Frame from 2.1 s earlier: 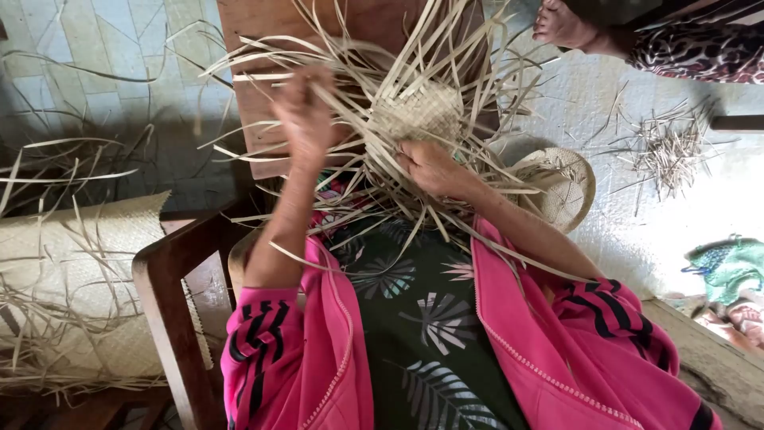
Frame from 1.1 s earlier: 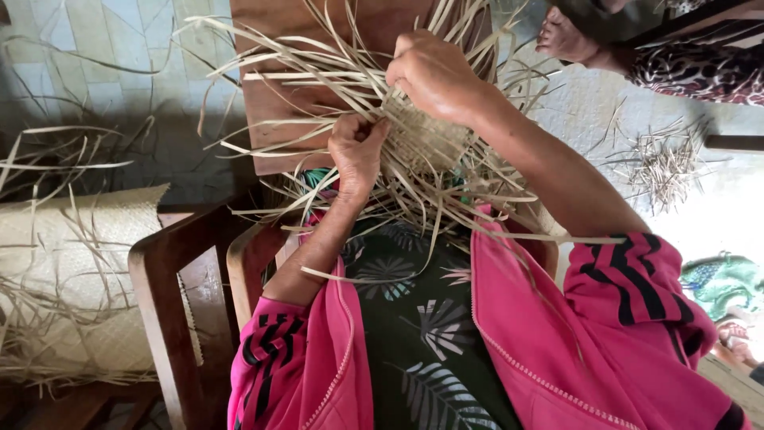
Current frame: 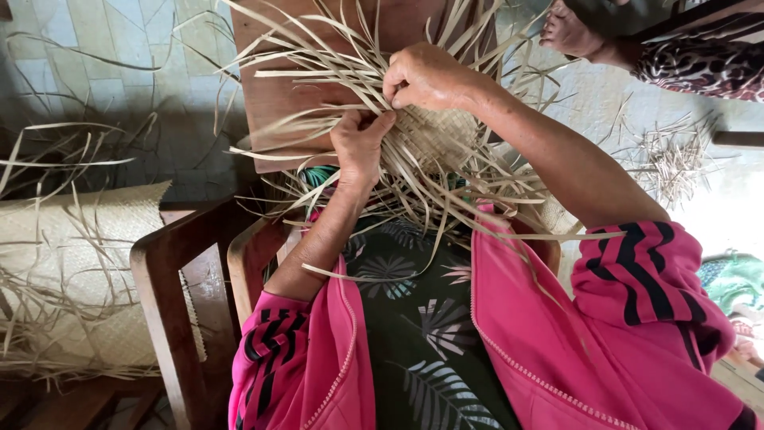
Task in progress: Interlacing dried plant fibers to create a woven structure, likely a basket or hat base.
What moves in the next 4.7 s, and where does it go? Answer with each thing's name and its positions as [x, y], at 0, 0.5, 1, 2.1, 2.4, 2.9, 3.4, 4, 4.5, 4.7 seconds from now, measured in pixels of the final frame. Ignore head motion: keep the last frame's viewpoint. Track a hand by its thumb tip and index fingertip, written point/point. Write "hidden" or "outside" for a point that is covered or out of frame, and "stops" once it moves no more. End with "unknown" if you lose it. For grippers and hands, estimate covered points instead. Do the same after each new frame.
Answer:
left hand: [394, 114]/[379, 119] [394, 114]/[382, 109] [326, 80]/[321, 86] [386, 120]/[383, 130] [387, 121]/[387, 128] [388, 116]/[390, 121] [383, 125]/[387, 120] [385, 109]/[391, 117] [387, 103]/[389, 110] [385, 109]/[385, 112]
right hand: [393, 106]/[390, 103] [394, 110]/[389, 106] [400, 108]/[394, 106] [415, 90]/[401, 59] [411, 117]/[386, 112] [385, 117]/[382, 110] [381, 107]/[379, 99] [383, 108]/[389, 116] [400, 111]/[390, 111] [390, 88]/[397, 105]

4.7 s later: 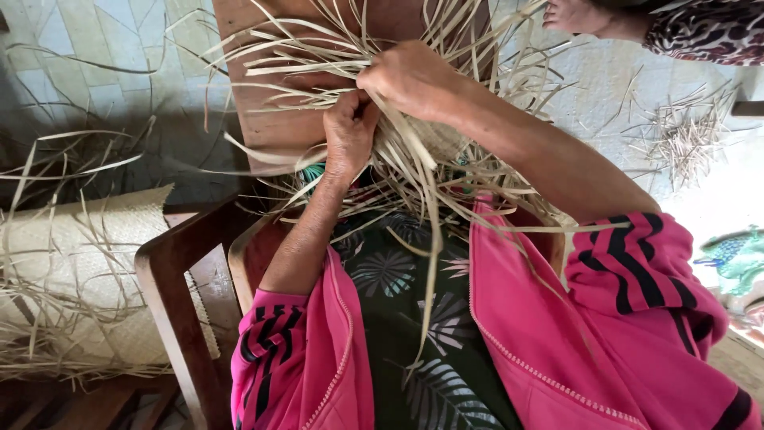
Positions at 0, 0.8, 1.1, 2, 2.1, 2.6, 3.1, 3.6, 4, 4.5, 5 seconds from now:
partly woven straw piece with loose fiber strands: [424, 124] [425, 121] [428, 119] [424, 122] [424, 125] [423, 124] [427, 115] [428, 109] [423, 114] [426, 117] [422, 121]
left hand: [374, 103]/[375, 105] [380, 93]/[385, 101] [379, 103]/[378, 118] [377, 94]/[376, 108] [384, 92]/[383, 85] [380, 100]/[379, 104] [351, 113]/[372, 116] [382, 88]/[378, 95] [273, 52]/[285, 67] [377, 102]/[375, 114] [378, 103]/[373, 116]
right hand: [379, 80]/[387, 97] [378, 92]/[385, 93] [400, 108]/[405, 105] [386, 98]/[389, 104] [388, 99]/[393, 106] [362, 76]/[371, 89] [384, 106]/[382, 119] [401, 154]/[410, 123] [406, 156]/[416, 162] [423, 111]/[428, 113] [371, 93]/[364, 90]

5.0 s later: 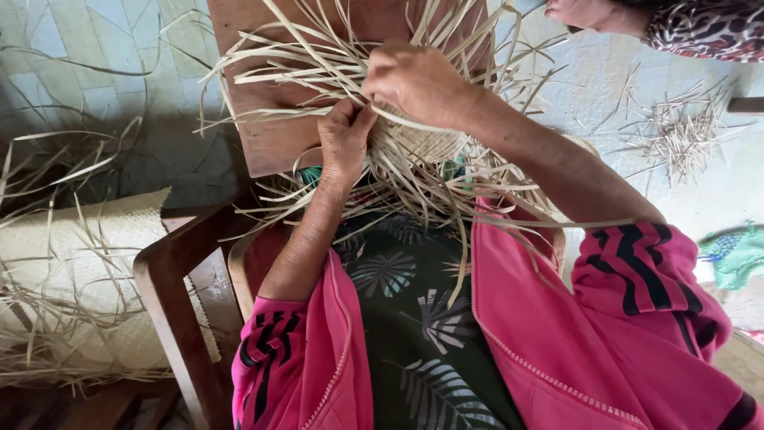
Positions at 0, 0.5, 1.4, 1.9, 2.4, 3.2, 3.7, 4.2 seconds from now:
left hand: [377, 105]/[372, 118] [372, 104]/[365, 120] [386, 114]/[381, 127] [375, 103]/[367, 112] [378, 106]/[368, 131] [386, 99]/[372, 114] [386, 99]/[368, 116] [374, 109]/[377, 97]
right hand: [369, 95]/[363, 92] [382, 117]/[386, 125] [397, 91]/[424, 103] [398, 123]/[393, 112] [404, 123]/[397, 102] [398, 120]/[403, 116] [400, 116]/[406, 118] [410, 125]/[407, 118]

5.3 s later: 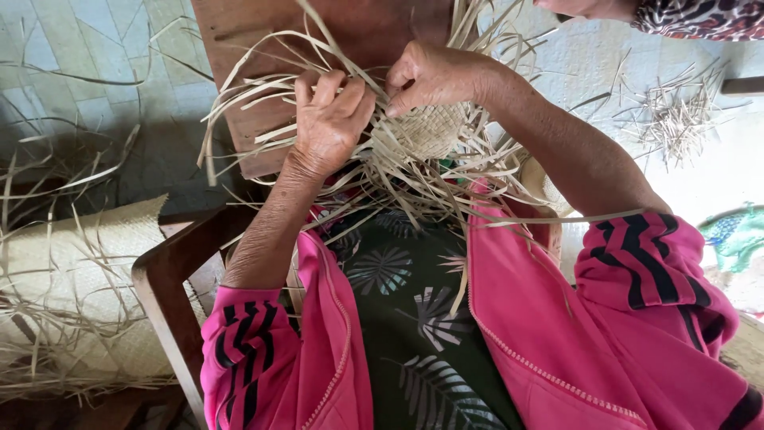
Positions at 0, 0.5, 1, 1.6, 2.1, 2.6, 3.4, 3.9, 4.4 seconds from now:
partly woven straw piece with loose fiber strands: [421, 119] [419, 117] [417, 119] [417, 119] [416, 123] [417, 129] stops
left hand: [355, 90]/[365, 98] [355, 104]/[365, 95] [385, 85]/[359, 109] [378, 104]/[370, 101] [363, 119]/[354, 122] [374, 136]/[360, 151] [387, 152]/[379, 150] [385, 152]/[378, 150] [381, 159]/[373, 157]
right hand: [387, 116]/[395, 114] [405, 84]/[398, 78] [400, 87]/[403, 88] [392, 101]/[373, 90] [385, 113]/[380, 108] [386, 120]/[402, 111] [389, 157]/[391, 154] [391, 159]/[377, 165] unknown

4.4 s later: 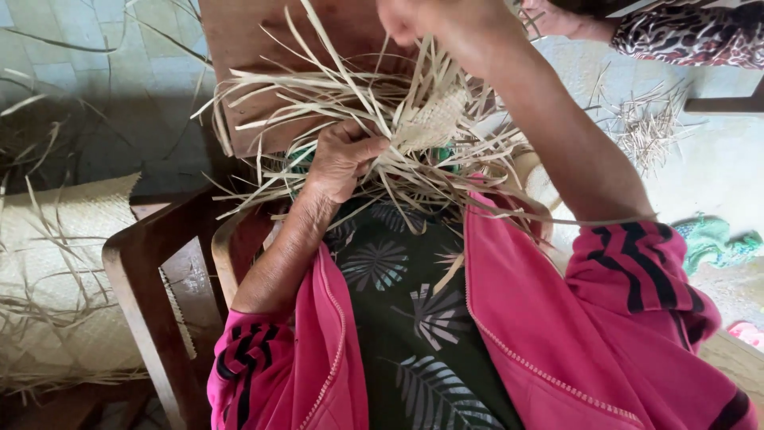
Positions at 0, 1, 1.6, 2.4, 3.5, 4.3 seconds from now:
partly woven straw piece with loose fiber strands: [429, 119] [422, 122] [419, 122] [412, 117] [417, 116] [422, 116]
left hand: [388, 143]/[380, 140] [389, 146]/[384, 143] [373, 139]/[374, 137] [373, 127]/[374, 118] [382, 116]/[385, 116] [384, 119]/[386, 112]

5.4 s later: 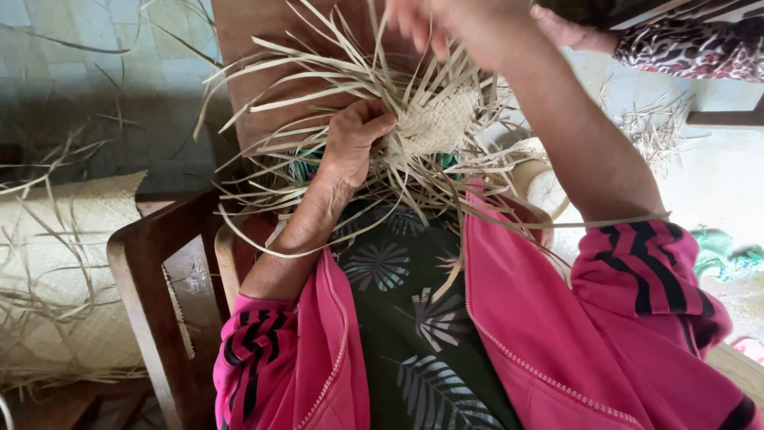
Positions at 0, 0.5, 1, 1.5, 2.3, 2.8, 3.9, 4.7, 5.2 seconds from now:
partly woven straw piece with loose fiber strands: [434, 119] [429, 122] [431, 121] [431, 122] [442, 126] [436, 126] [421, 123] [388, 75] [395, 48]
left hand: [395, 118]/[390, 113] [396, 115]/[391, 113] [395, 113]/[390, 110] [396, 118]/[392, 125] [398, 122]/[390, 134] [401, 129]/[390, 134] [387, 124]/[378, 117] [329, 49]/[318, 60] [376, 151]/[361, 162]

